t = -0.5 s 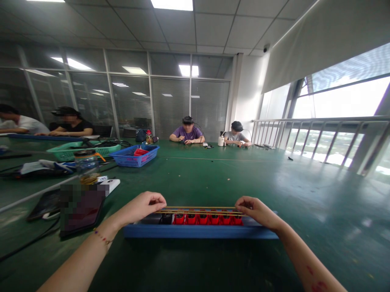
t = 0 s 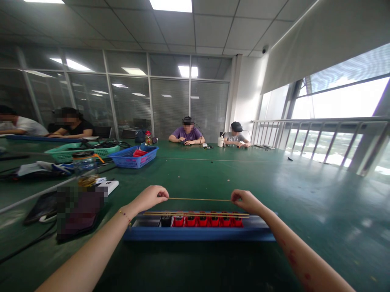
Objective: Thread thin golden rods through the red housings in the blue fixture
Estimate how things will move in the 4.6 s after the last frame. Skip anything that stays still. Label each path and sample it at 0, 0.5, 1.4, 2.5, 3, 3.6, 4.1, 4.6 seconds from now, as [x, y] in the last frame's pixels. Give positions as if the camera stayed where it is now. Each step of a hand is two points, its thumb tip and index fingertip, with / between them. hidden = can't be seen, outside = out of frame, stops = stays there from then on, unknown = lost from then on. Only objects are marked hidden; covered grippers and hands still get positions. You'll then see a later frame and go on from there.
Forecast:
thin golden rod: [199, 213] [199, 213] [209, 201] [200, 207] [199, 207] [199, 207] [198, 207] [200, 196]
thin golden rod: [199, 215] [199, 215] [199, 215] [199, 215] [203, 210] [200, 207] [198, 207] [200, 197]
left hand: [169, 199]/[169, 200] [168, 205]/[169, 205] [168, 204]/[168, 205] [164, 208]/[162, 210] [162, 202]/[160, 206] [166, 205]/[165, 206] [163, 206]/[171, 205] [168, 199]/[171, 199]
right hand: [235, 202]/[232, 202] [231, 200]/[228, 198] [247, 187]/[249, 195] [228, 208]/[230, 206] [229, 207]/[226, 206] [226, 208]/[225, 203] [230, 208]/[225, 208] [235, 199]/[231, 199]

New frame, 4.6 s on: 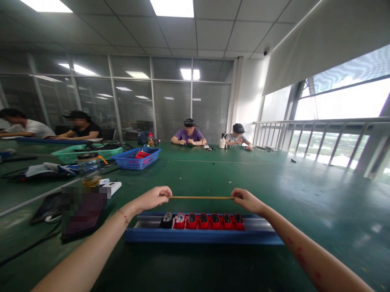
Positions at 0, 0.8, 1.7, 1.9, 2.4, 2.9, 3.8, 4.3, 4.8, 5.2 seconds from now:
thin golden rod: [201, 198] [202, 213] [200, 212] [200, 213] [196, 213] [196, 213] [196, 213] [196, 213] [196, 213] [200, 213]
thin golden rod: [201, 198] [202, 214] [200, 215] [200, 215] [196, 216] stops
thin golden rod: [201, 199] [202, 216] [200, 217] [200, 217] [196, 217] stops
purple smartphone: [85, 216] [85, 216] [85, 216] [85, 216] [92, 206] [88, 199] [84, 200] [84, 207] [83, 214] [83, 214]
left hand: [169, 200]/[172, 200] [170, 210]/[169, 213] [166, 210]/[160, 218] [165, 206]/[163, 211] [114, 200]/[85, 190] [108, 196]/[82, 183] [105, 196]/[75, 183] unknown
right hand: [236, 201]/[232, 201] [235, 212]/[238, 214] stops

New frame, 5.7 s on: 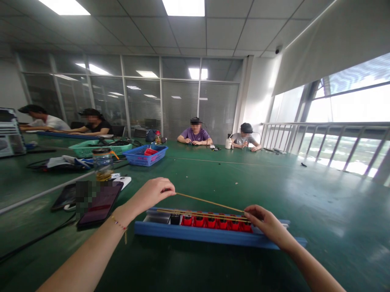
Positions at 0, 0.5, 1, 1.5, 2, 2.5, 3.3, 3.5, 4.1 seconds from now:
thin golden rod: [210, 203] [200, 201] [202, 203] [202, 203] [202, 203] [202, 203] [205, 203] [205, 204] [209, 192]
thin golden rod: [204, 213] [204, 213] [212, 208] [202, 206] [203, 205] [201, 205] [205, 205] [205, 205] [209, 192]
thin golden rod: [204, 215] [204, 215] [204, 215] [204, 215] [208, 216] [212, 205] [204, 206] [205, 206] [209, 192]
left hand: [175, 192]/[173, 195] [171, 198]/[171, 201] [170, 201]/[174, 203] [173, 199]/[175, 201] [176, 210]/[177, 209] [174, 190]/[174, 193] [174, 202]/[178, 200] [172, 201]/[178, 202] [177, 192]/[180, 193]
right hand: [246, 215]/[244, 212] [246, 216]/[252, 222] [254, 201]/[256, 214] [235, 205]/[241, 209] [232, 208]/[232, 204] [235, 207]/[234, 207] [235, 209]/[232, 208] [237, 209]/[232, 208] [241, 198]/[237, 198]

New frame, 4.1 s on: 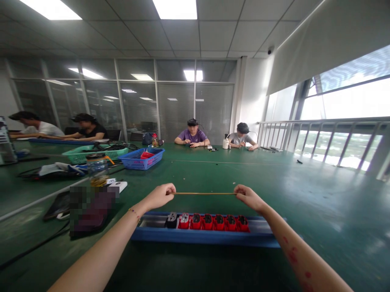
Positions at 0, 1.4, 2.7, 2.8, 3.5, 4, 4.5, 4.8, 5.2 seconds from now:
thin golden rod: [205, 193] [207, 214] [203, 189] [207, 199] [201, 207] stops
thin golden rod: [205, 193] [206, 216] [205, 216] [205, 216] [216, 204] [202, 210] stops
thin golden rod: [205, 194] [206, 218] [205, 218] [205, 218] [205, 218] [205, 218] [205, 218] [206, 218] [204, 199]
left hand: [173, 195]/[175, 195] [176, 212]/[172, 214] [167, 184]/[168, 185] [173, 193]/[172, 194] [172, 206]/[173, 207] [172, 204]/[173, 206] [172, 204]/[171, 206] [171, 213]/[169, 216] [169, 195]/[169, 197]
right hand: [237, 198]/[233, 198] [243, 219]/[243, 219] [247, 214]/[248, 215] [247, 216]/[251, 222] [254, 199]/[256, 208] [236, 210]/[240, 211] [232, 209]/[232, 208] [232, 209]/[231, 209] [234, 195]/[231, 202]

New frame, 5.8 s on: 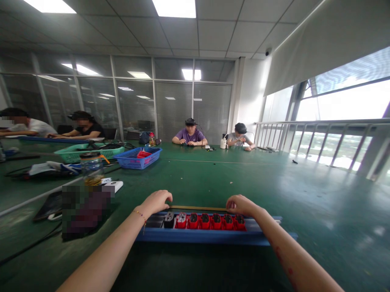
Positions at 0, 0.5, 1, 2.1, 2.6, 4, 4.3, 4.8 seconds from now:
thin golden rod: [200, 209] [201, 204] [206, 206] [202, 217] stops
left hand: [168, 207]/[171, 204] [168, 204]/[172, 204] [173, 203]/[174, 203] [170, 209]/[169, 212] [167, 193]/[169, 193] [168, 198]/[170, 199] [165, 198]/[164, 201] [165, 216]/[164, 220]
right hand: [232, 211]/[228, 210] [234, 206]/[231, 205] [242, 208]/[239, 205] [236, 214]/[234, 217] [237, 214]/[234, 216] [245, 200]/[247, 209] [233, 208]/[236, 209] [228, 209]/[228, 208]

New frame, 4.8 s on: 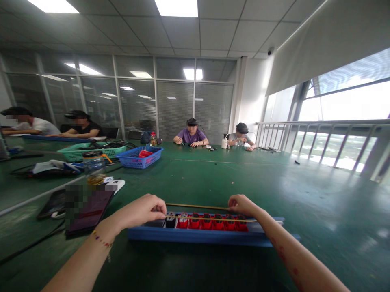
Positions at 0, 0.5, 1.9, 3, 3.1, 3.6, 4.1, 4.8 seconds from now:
thin golden rod: [199, 206] [199, 206] [206, 200] [204, 213] [205, 213] [204, 213] [203, 195] [200, 205]
thin golden rod: [199, 207] [199, 207] [206, 202] [205, 214] [205, 214] [203, 215] stops
thin golden rod: [205, 217] [200, 204] [206, 203] [205, 216] [205, 216] [203, 217] stops
left hand: [167, 216]/[166, 220] [163, 196]/[162, 198] [173, 199]/[176, 197] [173, 211]/[171, 213] [173, 211]/[171, 213] [170, 210]/[167, 214] [166, 185]/[167, 186] [167, 205]/[171, 205]
right hand: [230, 210]/[230, 209] [231, 199]/[228, 204] [241, 206]/[238, 202] [241, 215]/[239, 216] [241, 216]/[238, 216] [241, 216]/[238, 219] [242, 216]/[239, 205] [244, 217]/[247, 222]

